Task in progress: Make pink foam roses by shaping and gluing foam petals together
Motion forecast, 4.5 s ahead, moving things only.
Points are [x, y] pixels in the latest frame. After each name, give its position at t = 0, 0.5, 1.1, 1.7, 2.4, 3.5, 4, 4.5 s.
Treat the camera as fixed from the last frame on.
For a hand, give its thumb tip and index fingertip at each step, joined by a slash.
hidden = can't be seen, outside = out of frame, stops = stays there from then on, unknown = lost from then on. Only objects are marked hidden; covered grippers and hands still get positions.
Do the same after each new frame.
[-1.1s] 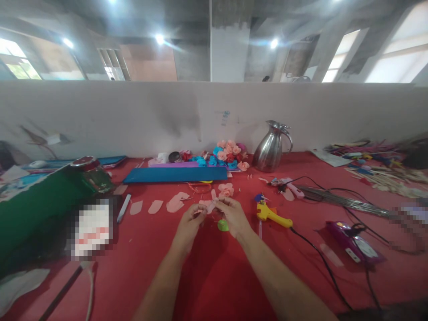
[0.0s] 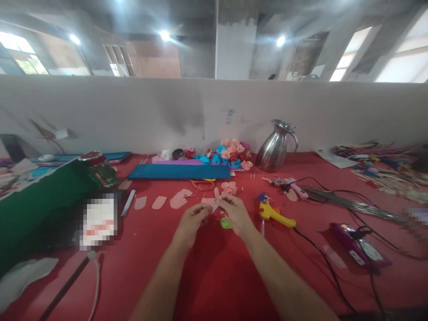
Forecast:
thin wooden stick: [208, 214] [207, 214] [208, 223] [210, 221] stops
left hand: [212, 209]/[211, 212] [211, 209]/[212, 212] [213, 217]/[214, 217] [215, 216]/[216, 215] stops
right hand: [217, 200]/[217, 202] [215, 204]/[214, 207] [216, 209]/[214, 212] [215, 209]/[215, 211] [214, 209]/[217, 212] [214, 210]/[214, 214] [215, 208]/[214, 211] [214, 206]/[214, 207]

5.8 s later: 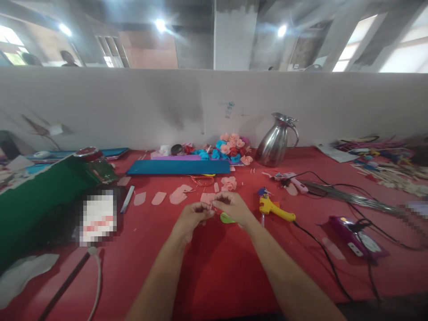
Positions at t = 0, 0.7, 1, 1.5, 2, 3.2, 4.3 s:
thin wooden stick: [208, 212] [201, 212] [201, 211] [201, 212] [201, 211] [207, 205] [183, 195]
small pink foam strip: [212, 207] [204, 205] [204, 206] [204, 206] [204, 207] [211, 200] [183, 189]
left hand: [216, 214]/[212, 211] [207, 203]/[205, 207] [207, 205]/[200, 210] [206, 205]/[200, 209] [207, 205]/[203, 209] [211, 205]/[210, 206] [188, 195]/[185, 197]
right hand: [212, 202]/[211, 203] [205, 214]/[203, 215] [205, 215]/[201, 218] [205, 216]/[201, 220] [203, 215]/[200, 219] [212, 196]/[211, 199] [205, 171]/[203, 170]

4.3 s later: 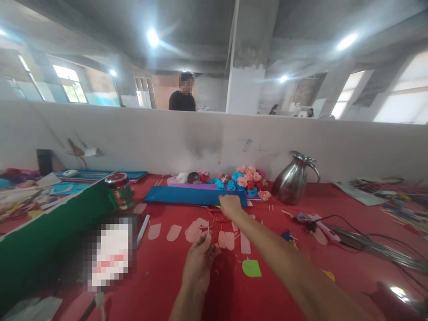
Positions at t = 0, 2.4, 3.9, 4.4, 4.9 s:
long blue foam sheet: [195, 196] [209, 200] stops
thin wooden stick: [208, 233] [214, 237] [215, 240] [215, 242] [224, 246]
small pink foam strip: [207, 225] [222, 233] [220, 237] [218, 238] [228, 242]
left hand: [214, 233]/[208, 235] [217, 241]/[219, 238] [218, 240]/[219, 240] [219, 242]/[219, 242] [231, 249]/[231, 249]

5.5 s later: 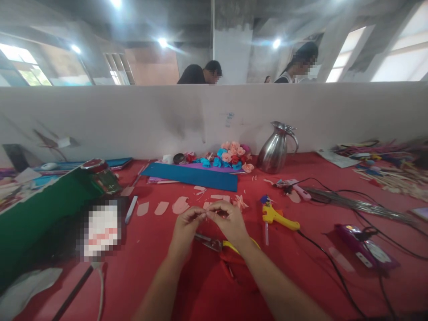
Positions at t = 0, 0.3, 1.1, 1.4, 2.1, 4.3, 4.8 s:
scissors with red and yellow handles: [218, 245] [218, 245] [217, 247] [220, 242] [228, 231] [218, 247] [215, 249]
yellow hot glue gun: [276, 217] [276, 217] [276, 217] [276, 217] [276, 217] [268, 196] [275, 199]
thin wooden stick: [203, 212] [203, 213] [191, 210] [184, 208] [193, 212] [181, 203] [151, 207]
small pink foam strip: [206, 210] [206, 211] [195, 207] [187, 204] [196, 210] [185, 199] [152, 201]
left hand: [206, 214]/[207, 215] [206, 214]/[207, 215] [195, 210]/[196, 209] [188, 208]/[187, 209] [197, 212]/[196, 214] [185, 203]/[183, 201] [157, 206]/[154, 204]
right hand: [208, 213]/[207, 211] [209, 211]/[207, 211] [241, 271]/[222, 250] unknown

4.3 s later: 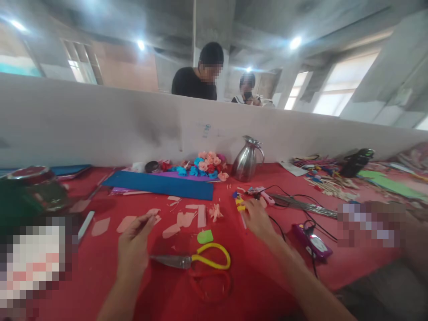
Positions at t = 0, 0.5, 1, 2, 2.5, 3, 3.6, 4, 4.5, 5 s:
scissors with red and yellow handles: [190, 261] [187, 265] [184, 184] [190, 187] stops
thin wooden stick: [151, 217] [112, 224] [155, 219] [195, 220] [154, 217] [163, 225] [161, 223] [163, 222] [169, 223] [170, 222]
small pink foam strip: [156, 212] [115, 217] [160, 215] [197, 216] [159, 212] [168, 220] [165, 218] [166, 218] [171, 219] hidden
left hand: [156, 217]/[154, 214] [121, 223]/[117, 221] [160, 220]/[162, 218] [197, 225]/[198, 223] [159, 218]/[157, 222] [167, 228]/[166, 229] [165, 229]/[164, 232] [164, 227]/[169, 224] [174, 225]/[177, 223] [173, 217]/[176, 217]
right hand: [242, 213]/[238, 212] [207, 281]/[200, 270] [194, 190]/[186, 184] [198, 222]/[196, 224] [202, 232]/[200, 232] [203, 235]/[200, 235] [190, 229]/[190, 229] [192, 222]/[192, 225] [187, 228]/[187, 224] [187, 219]/[183, 220]

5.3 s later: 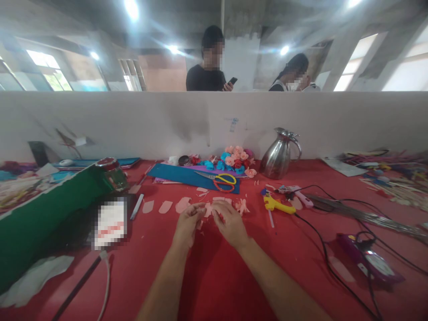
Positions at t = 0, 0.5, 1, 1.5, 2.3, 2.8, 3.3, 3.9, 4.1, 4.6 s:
yellow hot glue gun: [276, 204] [276, 204] [276, 204] [276, 204] [276, 204] [276, 204] [276, 204] [273, 203] [277, 198] [248, 243]
thin wooden stick: [199, 209] [208, 207] [214, 211] [216, 214] [217, 215] [215, 213] [217, 217] [216, 219] [215, 223] [214, 224]
pink foam petal: [215, 210] [219, 211] [222, 210] [222, 211] [221, 211] [220, 221] [220, 231] [225, 235] [224, 237] [221, 237]
left hand: [207, 210]/[205, 205] [214, 210]/[215, 208] [220, 217]/[220, 206] [222, 219]/[220, 215] [222, 219]/[220, 217] [221, 216]/[221, 208] [222, 222]/[220, 220] [220, 231]/[219, 230] [218, 233]/[219, 233] [217, 234]/[220, 236]
right hand: [215, 212]/[209, 206] [224, 207]/[223, 209] [228, 206]/[226, 207] [228, 207]/[226, 209] [225, 213]/[224, 202] [222, 220]/[221, 205] [221, 229]/[217, 206] [282, 209]/[274, 199] [281, 204]/[276, 195] [249, 256]/[246, 254]

